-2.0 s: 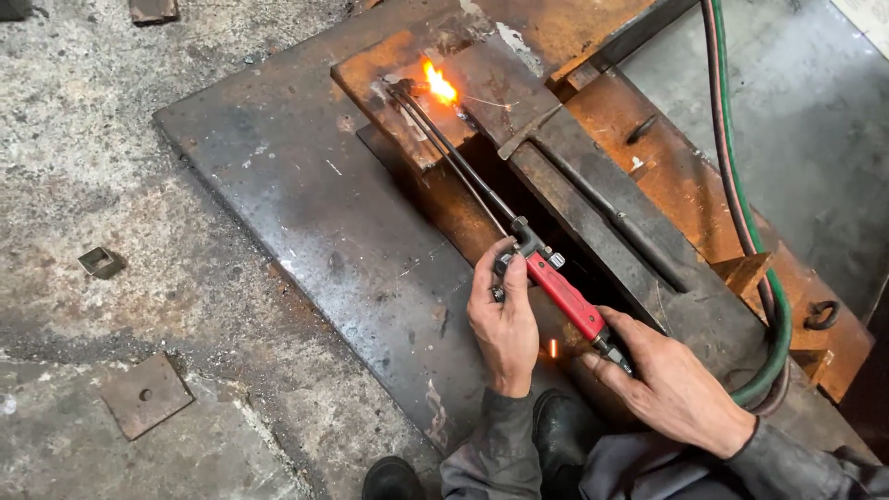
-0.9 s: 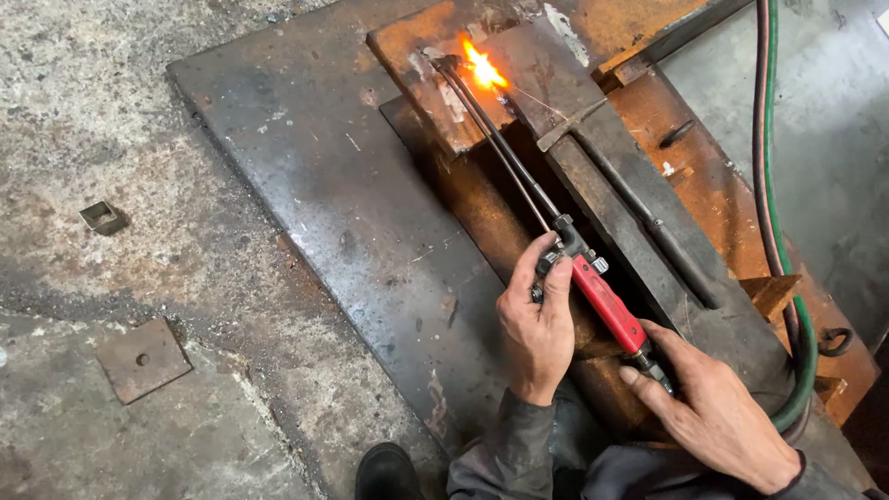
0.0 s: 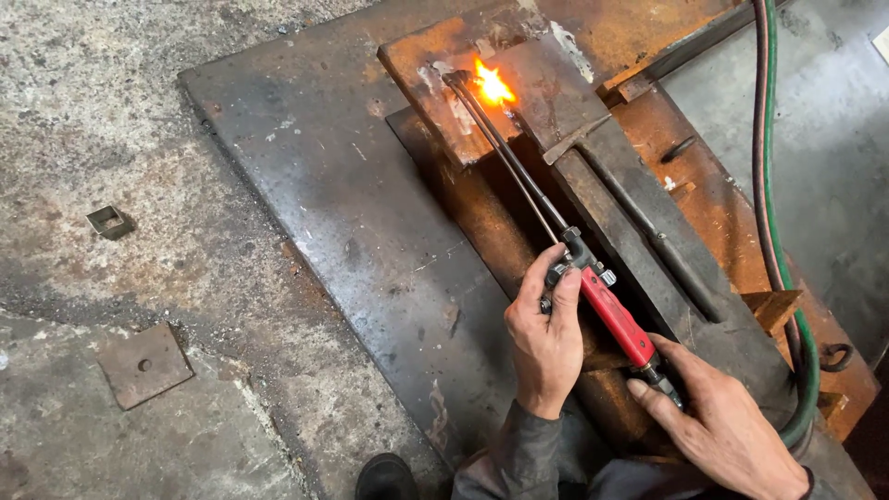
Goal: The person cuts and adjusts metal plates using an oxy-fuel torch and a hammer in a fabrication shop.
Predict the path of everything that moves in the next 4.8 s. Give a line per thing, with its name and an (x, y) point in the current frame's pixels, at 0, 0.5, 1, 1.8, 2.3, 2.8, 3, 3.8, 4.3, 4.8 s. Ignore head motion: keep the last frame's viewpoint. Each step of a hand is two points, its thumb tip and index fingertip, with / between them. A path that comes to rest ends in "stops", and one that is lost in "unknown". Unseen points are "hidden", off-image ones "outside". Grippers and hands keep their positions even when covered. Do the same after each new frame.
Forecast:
left hand: (572, 271)/(564, 246) (567, 269)/(558, 245) (571, 273)/(560, 247) (574, 276)/(562, 252) (561, 265)/(550, 244) (562, 262)/(554, 241) (564, 262)/(554, 241) (570, 265)/(557, 235) stops
right hand: (630, 385)/(646, 331) (625, 382)/(642, 328) (629, 386)/(645, 329) (658, 393)/(682, 342) (647, 387)/(672, 340) (641, 387)/(662, 335) (633, 384)/(655, 337) (625, 379)/(638, 323) stops

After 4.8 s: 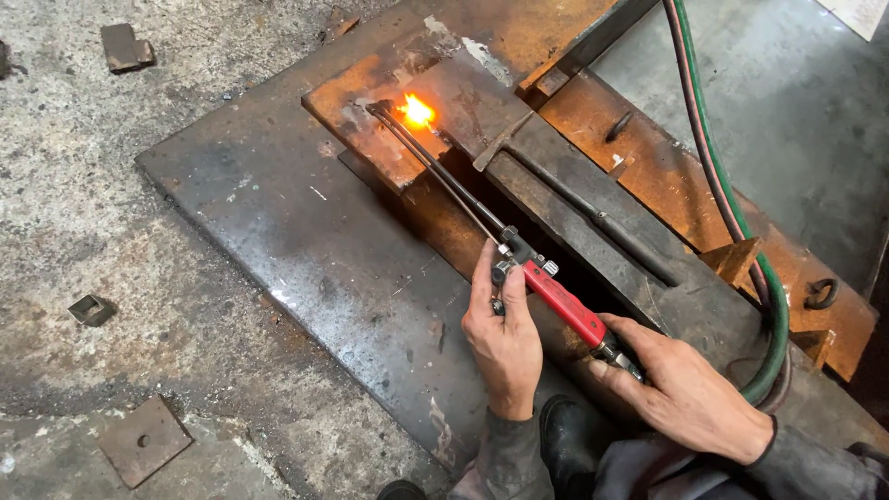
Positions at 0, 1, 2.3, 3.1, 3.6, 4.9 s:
left hand: (513, 267)/(493, 239) (547, 262)/(550, 282) (544, 268)/(561, 274) (497, 270)/(485, 250) stops

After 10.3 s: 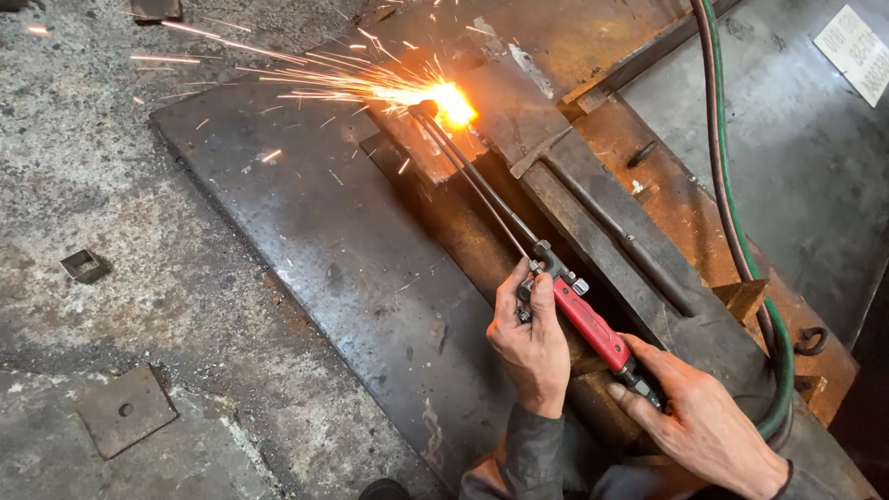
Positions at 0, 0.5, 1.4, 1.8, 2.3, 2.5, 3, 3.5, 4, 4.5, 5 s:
red-handled oxy-fuel cutting torch: (553, 264) (553, 265) (557, 268) (557, 268) (558, 270) (559, 270) (561, 272) (562, 271) (562, 274) (564, 277) (569, 281)
left hand: (543, 279)/(527, 259) (543, 280)/(529, 258) (546, 282)/(532, 261) (548, 283)/(533, 262) (549, 284)/(536, 262) (551, 285)/(536, 264) (552, 285)/(538, 266) (553, 287)/(538, 266) (554, 289)/(539, 267) (556, 294)/(542, 271) (563, 299)/(546, 276)
right hand: (611, 391)/(618, 329) (611, 393)/(619, 330) (613, 394)/(623, 333) (615, 395)/(623, 333) (617, 398)/(625, 335) (617, 398)/(628, 338) (618, 400)/(628, 338) (618, 401)/(628, 339) (620, 403)/(629, 339) (623, 407)/(635, 341) (636, 413)/(644, 355)

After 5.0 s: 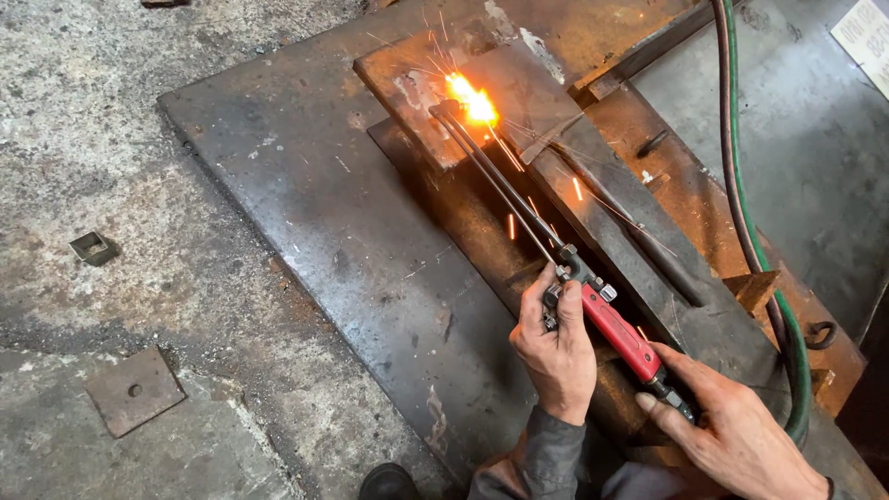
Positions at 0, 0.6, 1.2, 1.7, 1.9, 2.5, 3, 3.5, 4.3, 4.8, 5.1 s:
left hand: (571, 286)/(555, 263) (573, 286)/(557, 263) (577, 286)/(558, 263) (573, 287)/(552, 259) (572, 288)/(554, 261) (570, 287)/(560, 266) (570, 284)/(567, 271) (573, 285)/(569, 279) stops

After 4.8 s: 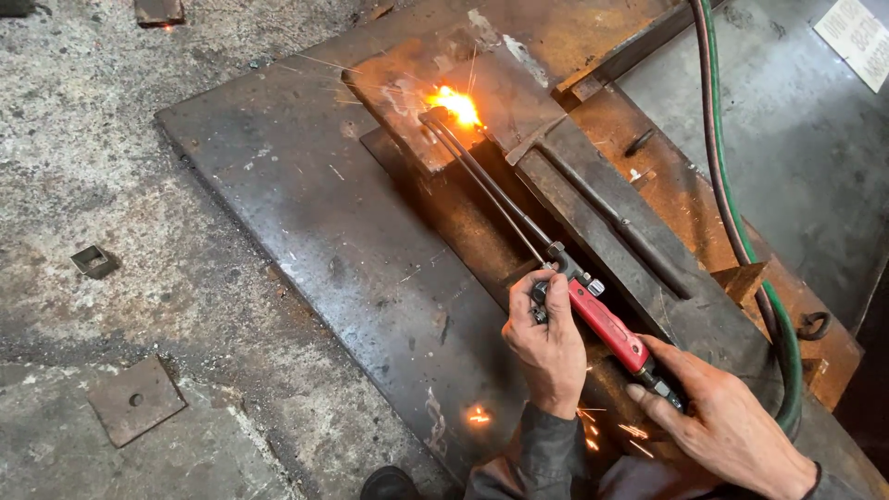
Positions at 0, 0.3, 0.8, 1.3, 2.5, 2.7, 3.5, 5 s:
left hand: (558, 279)/(553, 274) (559, 278)/(553, 275) (561, 280)/(556, 278) (563, 281)/(557, 279) (564, 286)/(560, 283) (565, 285)/(559, 284) stops
right hand: (627, 393)/(635, 331) (629, 394)/(635, 328) (630, 394)/(641, 335) (635, 398)/(642, 338) (637, 404)/(646, 347) (639, 405)/(644, 344) (638, 407)/(647, 346) (650, 414)/(653, 352)

